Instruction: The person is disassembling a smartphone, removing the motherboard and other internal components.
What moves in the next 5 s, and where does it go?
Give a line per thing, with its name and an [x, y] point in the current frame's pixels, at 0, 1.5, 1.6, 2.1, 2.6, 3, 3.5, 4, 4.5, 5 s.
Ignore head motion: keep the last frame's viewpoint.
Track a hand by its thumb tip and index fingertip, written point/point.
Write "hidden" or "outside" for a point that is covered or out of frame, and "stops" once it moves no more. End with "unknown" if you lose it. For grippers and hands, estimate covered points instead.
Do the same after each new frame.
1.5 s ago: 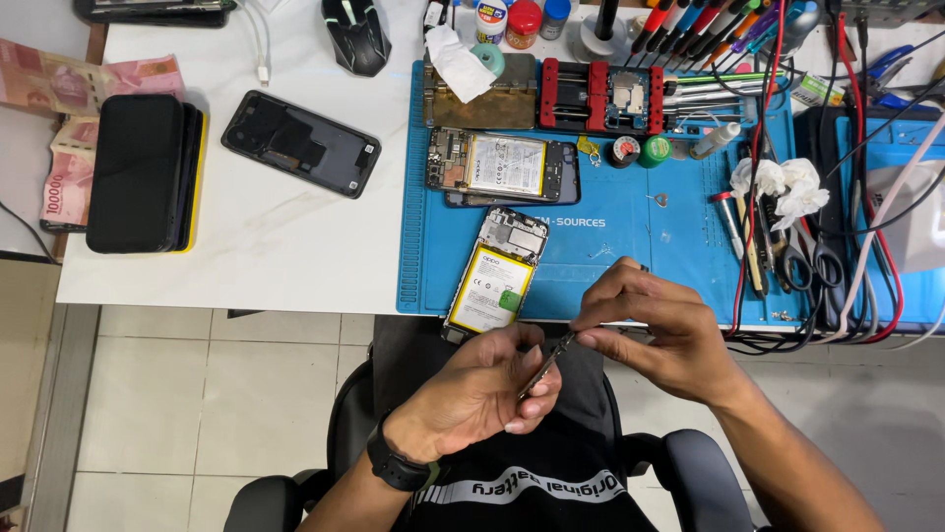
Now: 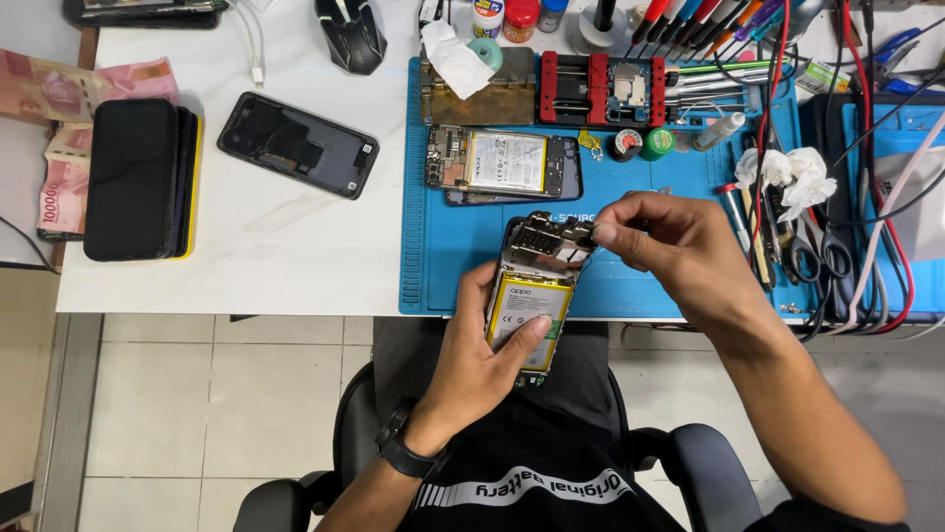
opened smartphone with yellow-edged battery and green sticker: [534, 303] [556, 341] [560, 343] [554, 341] [547, 334] [545, 335] stops
phone motherboard with copper shield: [552, 244] [580, 296] [580, 299] [568, 299] [553, 302] [551, 307] [557, 318] [546, 312] stops
left hand: [544, 322]/[510, 265] [559, 366]/[536, 291] [565, 367]/[539, 293] [537, 342]/[531, 307] [515, 336]/[514, 321] [516, 343]/[514, 324] [523, 350]/[518, 328] [506, 346]/[509, 326] stops
right hand: [596, 232]/[597, 237] [631, 303]/[630, 279] [625, 299]/[629, 279] [613, 300]/[614, 283] [598, 307]/[596, 277] [582, 308]/[587, 285] [599, 305]/[607, 302] [582, 294]/[587, 291] stops

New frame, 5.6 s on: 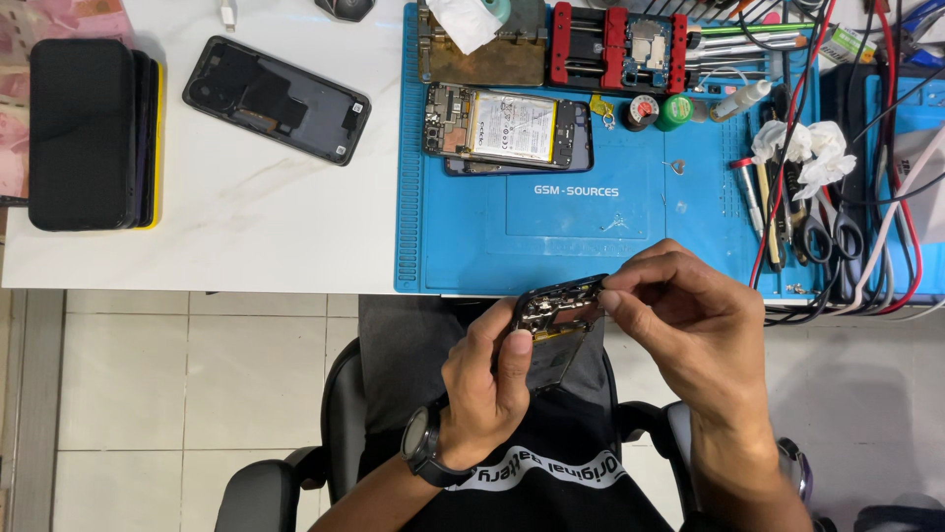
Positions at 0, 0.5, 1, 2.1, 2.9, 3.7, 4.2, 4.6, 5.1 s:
opened smartphone with yellow-edged battery and green sticker: [557, 335] [547, 429] [550, 430] [554, 432] [554, 433] [560, 437] [577, 442] [577, 438] [567, 433]
phone motherboard with copper shield: [560, 307] [550, 375] [555, 380] [558, 384] [557, 385] [563, 394] [581, 404] [578, 398] [567, 389]
left hand: [518, 342]/[517, 300] [507, 391]/[528, 345] [514, 381]/[536, 350] [516, 382]/[541, 352] [517, 383]/[540, 357] [566, 406]/[528, 326] [583, 423]/[555, 349] [582, 416]/[554, 345] [569, 405]/[541, 339]
right hand: [603, 296]/[611, 287] [588, 362]/[585, 359] [594, 367]/[592, 372] [599, 370]/[595, 369] [595, 374]/[604, 341] [576, 377]/[562, 351] [562, 374]/[588, 380] [583, 376]/[594, 391] [575, 369]/[570, 376]

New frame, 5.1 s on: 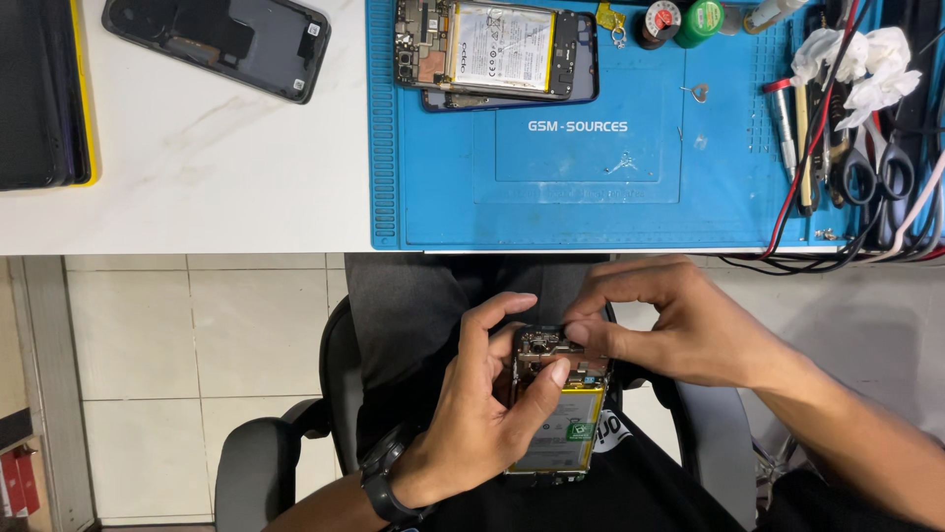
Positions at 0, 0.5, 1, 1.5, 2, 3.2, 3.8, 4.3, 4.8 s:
opened smartphone with yellow-edged battery and green sticker: [560, 402] [551, 387] [536, 350] [537, 341] [551, 316] [520, 320] [526, 333] [534, 323] [535, 324]
phone motherboard with copper shield: [561, 355] [552, 341] [535, 301] [538, 295] [553, 272] [525, 269] [531, 295] [534, 317] [535, 318]
left hand: [562, 373]/[533, 300] [557, 353]/[522, 288] [544, 319]/[495, 256] [542, 314]/[486, 246] [534, 330]/[507, 247] [525, 310]/[505, 237] [532, 313]/[510, 276] [544, 327]/[527, 302] [542, 327]/[522, 300]
right hand: [570, 333]/[565, 339] [576, 306]/[564, 319] [558, 337]/[564, 303] [557, 322]/[565, 300] [548, 326]/[578, 271] [574, 315]/[581, 246] [592, 299]/[599, 292] [589, 293]/[600, 287] [583, 301]/[608, 298]

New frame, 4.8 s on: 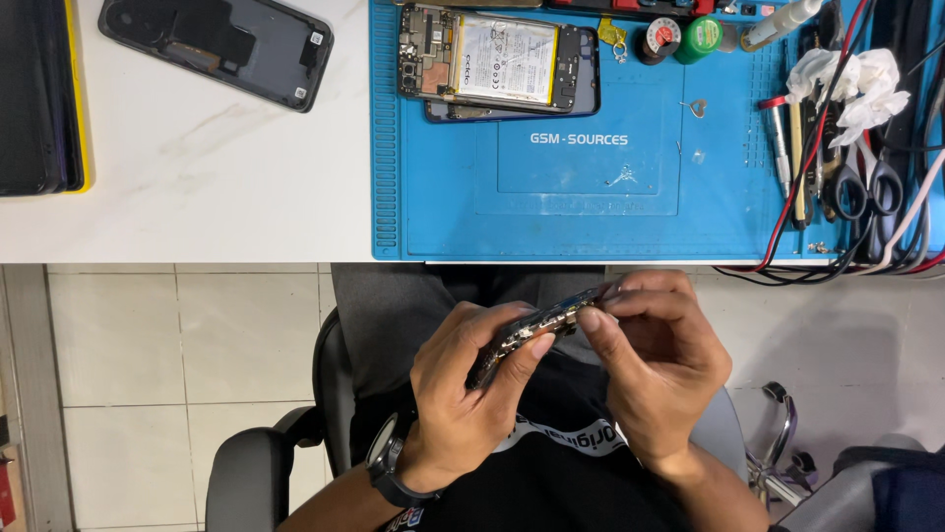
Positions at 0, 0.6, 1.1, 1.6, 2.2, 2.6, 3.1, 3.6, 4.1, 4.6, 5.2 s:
opened smartphone with yellow-edged battery and green sticker: [537, 337] [544, 354] [546, 347] [538, 349] [518, 365] [512, 360] [511, 348] [498, 337] [484, 342] [497, 341] [503, 352]
phone motherboard with copper shield: [537, 331] [546, 327] [546, 343] [538, 345] [512, 313] [508, 308] [512, 309] [501, 326] [493, 289] [504, 288] [515, 304]
left hand: [546, 341]/[526, 313] [550, 349]/[526, 312] [556, 356]/[536, 326] [549, 355]/[528, 327] [515, 333]/[494, 300] [513, 329]/[498, 297] [515, 333]/[489, 293] [511, 341]/[507, 295] [497, 308]/[488, 270] [509, 309]/[497, 274] [516, 326]/[504, 277]
right hand: [585, 314]/[610, 311] [593, 319]/[606, 309] [594, 321]/[620, 316] [587, 324]/[588, 293] [587, 302]/[559, 272] [566, 312]/[560, 288] [562, 295]/[555, 297] [568, 319]/[569, 327] [554, 296]/[538, 294] [553, 309]/[543, 293] [561, 325]/[557, 321]

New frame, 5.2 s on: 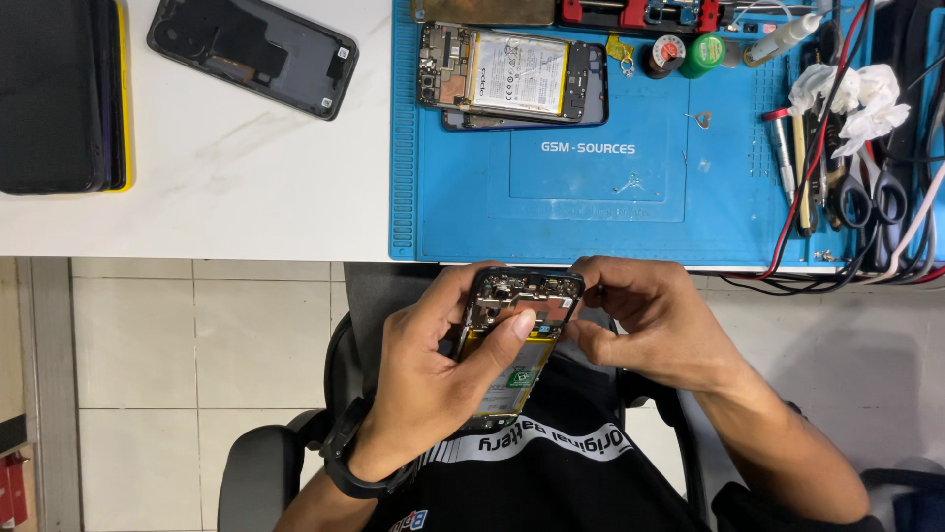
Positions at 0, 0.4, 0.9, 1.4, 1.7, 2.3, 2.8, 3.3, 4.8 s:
opened smartphone with yellow-edged battery and green sticker: [512, 347] [528, 333] [531, 337] [531, 336] [530, 335] [515, 346] [494, 227] [519, 295] [524, 315]
phone motherboard with copper shield: [524, 301] [533, 307] [538, 311] [538, 310] [537, 309] [511, 299] [443, 202] [521, 235] [531, 261]
left hand: [525, 320]/[514, 275] [565, 359]/[521, 244] [563, 346]/[523, 246] [561, 345]/[530, 261] [562, 344]/[526, 266] [556, 333]/[508, 273] [486, 242]/[450, 202] [514, 286]/[521, 235] [523, 313]/[526, 266]
right hand: [568, 325]/[564, 320] [570, 333]/[568, 322] [572, 338]/[575, 333] [570, 333]/[568, 326] [566, 329]/[565, 321] [568, 312]/[548, 285] [525, 313]/[553, 191] [575, 254]/[563, 233] [574, 302]/[560, 261]

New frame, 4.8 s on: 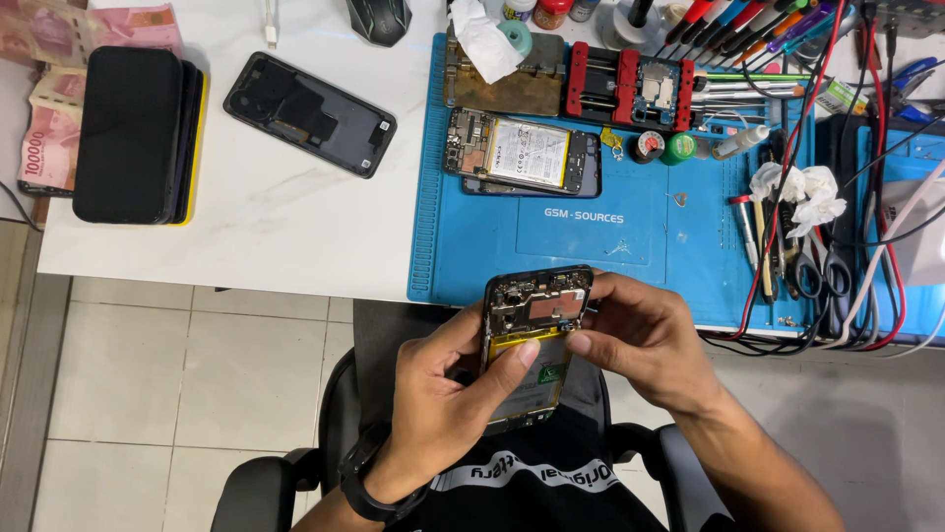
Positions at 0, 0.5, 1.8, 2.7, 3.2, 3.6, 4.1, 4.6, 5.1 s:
opened smartphone with yellow-edged battery and green sticker: [530, 350] [536, 353] [533, 383] [535, 377] [534, 379] [532, 387] [521, 381] [518, 390] [497, 346]
phone motherboard with copper shield: [537, 304] [545, 313] [541, 341] [535, 371] [534, 371] [530, 379] [514, 331] [469, 362] [440, 324]
left hand: [531, 347]/[534, 308] [538, 354]/[541, 312] [549, 357]/[548, 335] [554, 370]/[540, 360] [552, 373]/[535, 361] [564, 385]/[551, 367] [528, 348]/[534, 327] [436, 369]/[510, 345] [472, 347]/[463, 333]
right hand: [573, 342]/[561, 307] [571, 338]/[571, 325] [602, 344]/[560, 313] [599, 379]/[615, 344] [599, 376]/[650, 371] [603, 373]/[583, 358] [624, 331]/[624, 259] [571, 391]/[534, 382] [553, 383]/[577, 363]

